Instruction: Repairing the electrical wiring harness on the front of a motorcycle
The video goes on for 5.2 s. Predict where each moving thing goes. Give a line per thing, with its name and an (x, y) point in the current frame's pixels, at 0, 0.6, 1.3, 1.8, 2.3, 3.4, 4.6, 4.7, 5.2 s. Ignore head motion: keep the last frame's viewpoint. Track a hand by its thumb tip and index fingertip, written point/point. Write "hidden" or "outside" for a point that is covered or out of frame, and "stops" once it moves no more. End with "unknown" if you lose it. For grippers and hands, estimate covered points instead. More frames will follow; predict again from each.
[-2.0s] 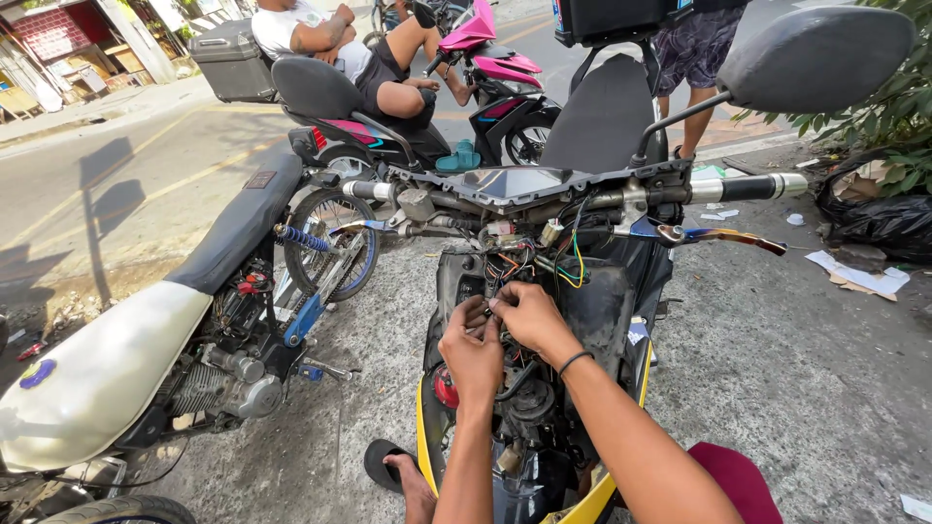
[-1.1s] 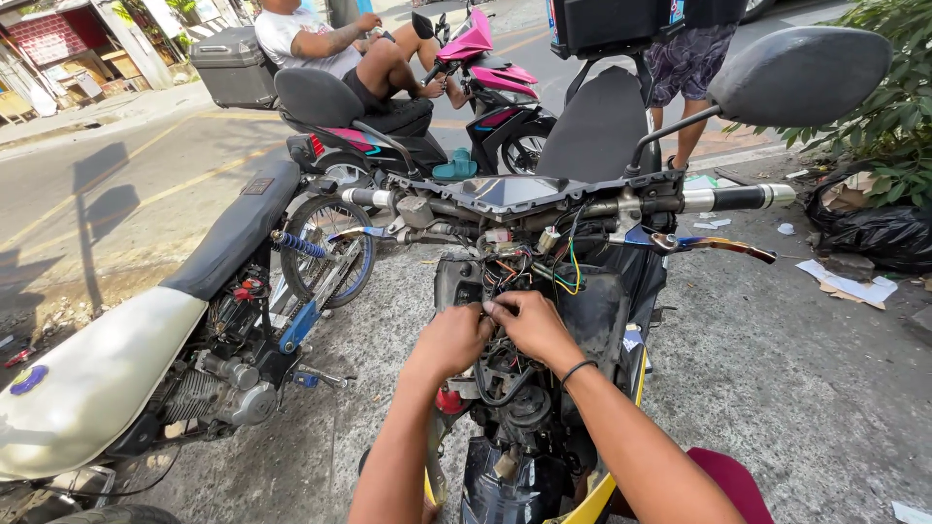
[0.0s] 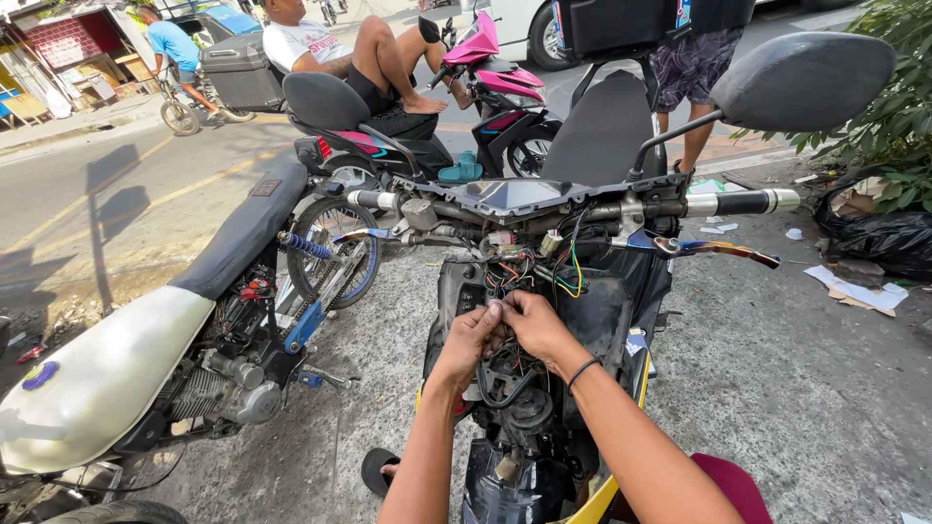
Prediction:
left hand: (500, 304)/(504, 328) (491, 347)/(503, 356) (509, 318)/(508, 320) (490, 306)/(495, 303) (492, 288)/(501, 295) (489, 306)/(515, 293) (505, 295)/(517, 287) (501, 291)/(515, 290) (488, 290)/(511, 292)
right hand: (497, 302)/(492, 314) (488, 306)/(496, 315) (508, 321)/(508, 321) (519, 329)/(519, 316) (529, 323)/(522, 319) (519, 322)/(520, 318) (519, 306)/(523, 298) (513, 306)/(517, 300) (525, 312)/(522, 308)

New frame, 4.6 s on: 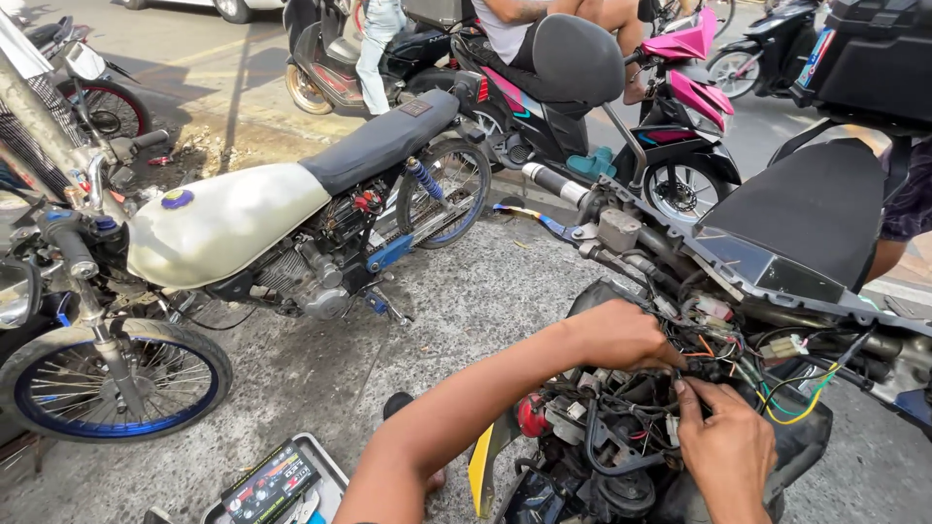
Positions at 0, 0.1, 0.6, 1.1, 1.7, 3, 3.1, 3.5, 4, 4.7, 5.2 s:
small roll of black electrical tape: hidden hidden hidden (601, 409) (629, 472) (650, 490) (645, 490) (639, 494) (622, 501) (622, 509) (624, 514)
thin black spliced harness wires: (680, 373) (676, 371) (680, 389) (693, 408) (681, 401) stops
left hand: (669, 368)/(682, 364) (664, 360)/(678, 365) (649, 351)/(674, 366) (602, 431)/(620, 376) (644, 483)/(640, 417) (646, 491)/(647, 488) (642, 491)/(641, 491) (642, 501)/(641, 496) (614, 506)/(617, 506) outside/(625, 519) outside
right hand: (682, 389)/(685, 380) (677, 387)/(680, 380) (698, 409)/(694, 400) (704, 434)/(712, 413) (638, 476)/(634, 455) (652, 501)/(644, 482) (645, 504)/(643, 483) (635, 509)/(632, 488) (628, 519)/(626, 495) outside/(624, 498) outside/(625, 502)

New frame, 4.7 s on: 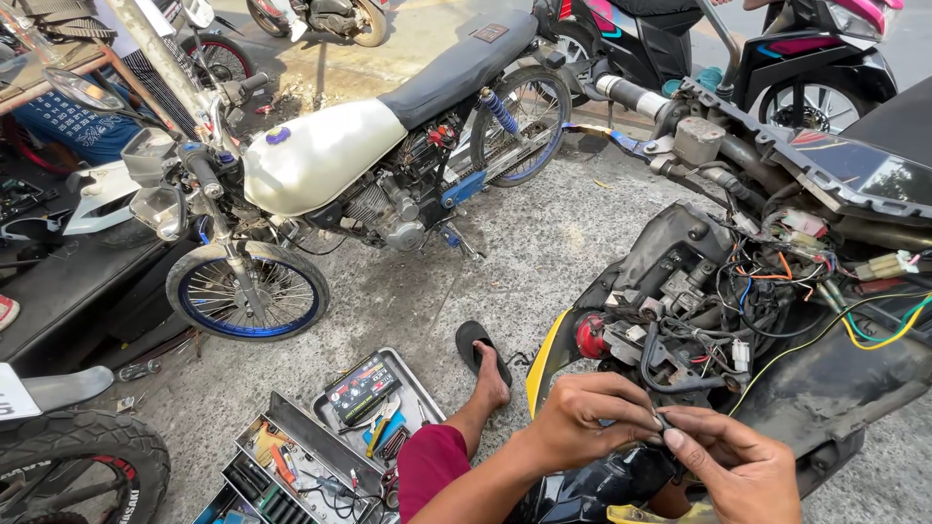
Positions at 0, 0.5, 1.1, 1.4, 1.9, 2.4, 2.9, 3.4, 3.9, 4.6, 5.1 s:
small roll of black electrical tape: (661, 422) (663, 427) (677, 430) (682, 436) (681, 444) (696, 444) (697, 439) (705, 415) (690, 353) hidden hidden
thin black spliced harness wires: (743, 329) (743, 329) (743, 329) (743, 329) (743, 329) (743, 329) (743, 329) (743, 329) (743, 329) (772, 316) (765, 315)
left hand: (658, 433)/(659, 426) (662, 436)/(659, 432) (673, 434)/(676, 437) (687, 444)/(679, 436) (683, 449)/(676, 446) (678, 438)/(687, 437) (681, 444)/(695, 433) (705, 456)/(708, 380) (681, 356)/(681, 351) (729, 306)/(732, 312) (739, 318)/(748, 322)
right hand: (671, 440)/(669, 417) (672, 445)/(670, 422) (683, 448)/(680, 430) (683, 451)/(681, 437) (682, 456)/(681, 443) (696, 457)/(691, 439) (692, 451)/(688, 429) (711, 427)/(706, 411) (723, 364)/(728, 345) (781, 335)/(768, 326) (765, 337)/(744, 327)

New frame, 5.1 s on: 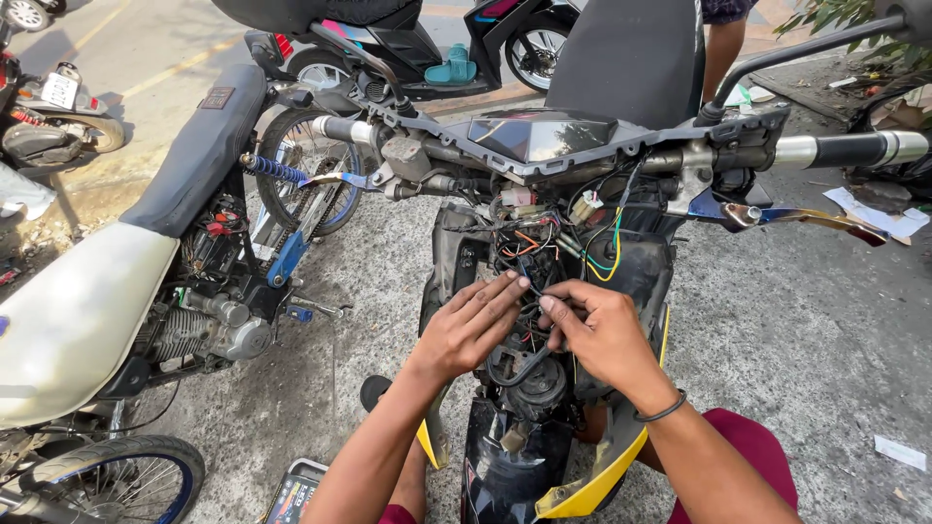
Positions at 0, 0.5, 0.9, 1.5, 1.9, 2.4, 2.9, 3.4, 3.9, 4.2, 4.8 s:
left hand: (516, 307)/(526, 305) (525, 308)/(536, 306) (510, 295)/(523, 298) (540, 291)/(540, 293) (537, 286)/(543, 288) (535, 291)/(537, 288) (533, 276)/(542, 261) (534, 292)/(528, 279) (528, 304)/(531, 284) (526, 288)/(530, 274) (535, 303)/(542, 268)
right hand: (551, 302)/(534, 302) (555, 303)/(538, 299) (564, 301)/(546, 296) (560, 303)/(543, 302) (560, 304)/(545, 304) (548, 299)/(539, 290) (541, 300)/(545, 297) (540, 302)/(540, 297) (543, 295)/(539, 291) (548, 294)/(547, 293) (545, 292)/(548, 284)

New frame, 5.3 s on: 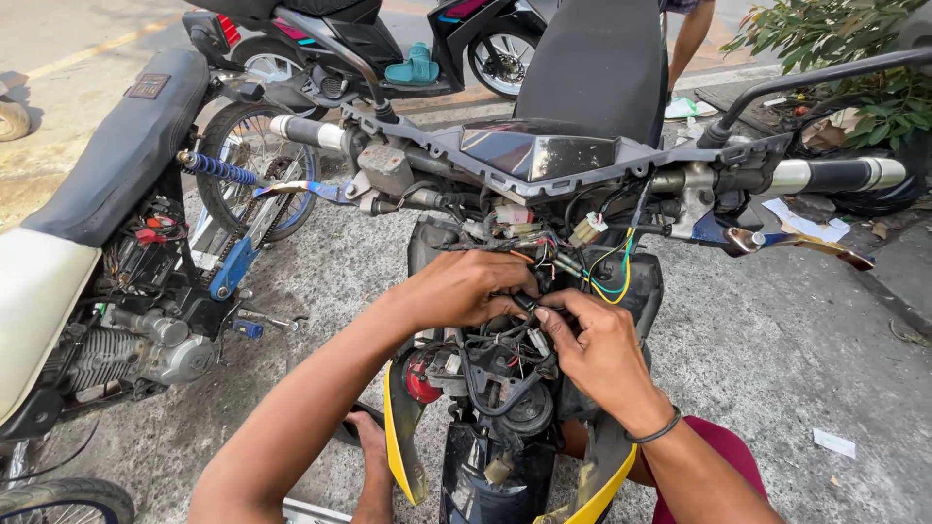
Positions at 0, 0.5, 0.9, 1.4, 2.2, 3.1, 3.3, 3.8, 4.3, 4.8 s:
thin black spliced harness wires: (537, 307) (528, 306) (530, 305) (527, 311) (518, 297) (515, 303) (517, 308) (531, 307) stops
left hand: (523, 319)/(529, 293) (519, 310)/(531, 294) (519, 318)/(531, 283) (504, 307)/(525, 294) (504, 288)/(519, 282) (489, 297)/(491, 291) (497, 288)/(525, 280) (516, 317)/(529, 294) (514, 301)/(524, 293) (519, 312)/(528, 295)
right hand: (543, 316)/(535, 310) (535, 319)/(535, 315) (532, 312)/(529, 306) (531, 315)/(528, 315) (523, 314)/(524, 316) (524, 315)/(524, 314) (523, 318)/(523, 315) (525, 318)/(522, 314) (525, 318)/(520, 322) (528, 317)/(521, 311)

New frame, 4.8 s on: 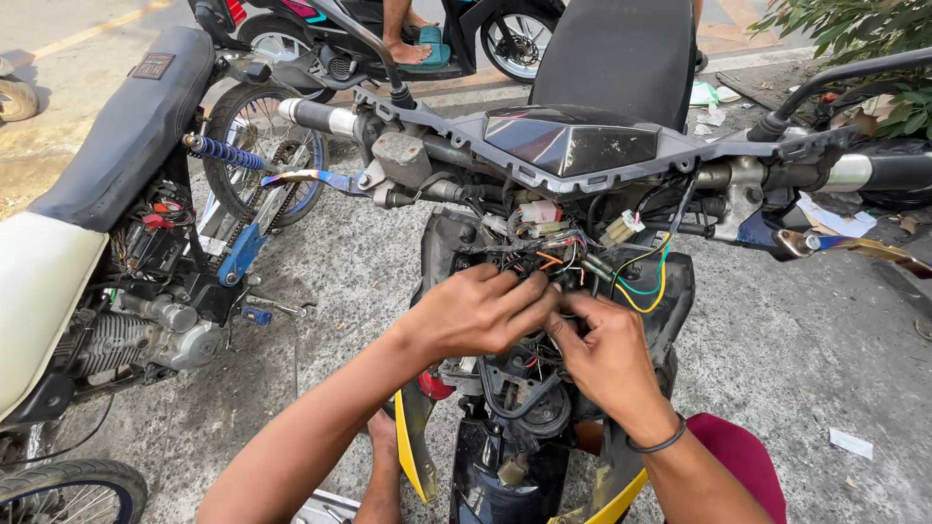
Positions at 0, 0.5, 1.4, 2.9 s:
left hand: (541, 314)/(551, 296) (521, 316)/(534, 309) (519, 313)/(534, 315) (537, 297)/(529, 316)
right hand: (550, 318)/(543, 313) (554, 317)/(544, 319) (552, 316)/(543, 322) (556, 335)/(556, 290)

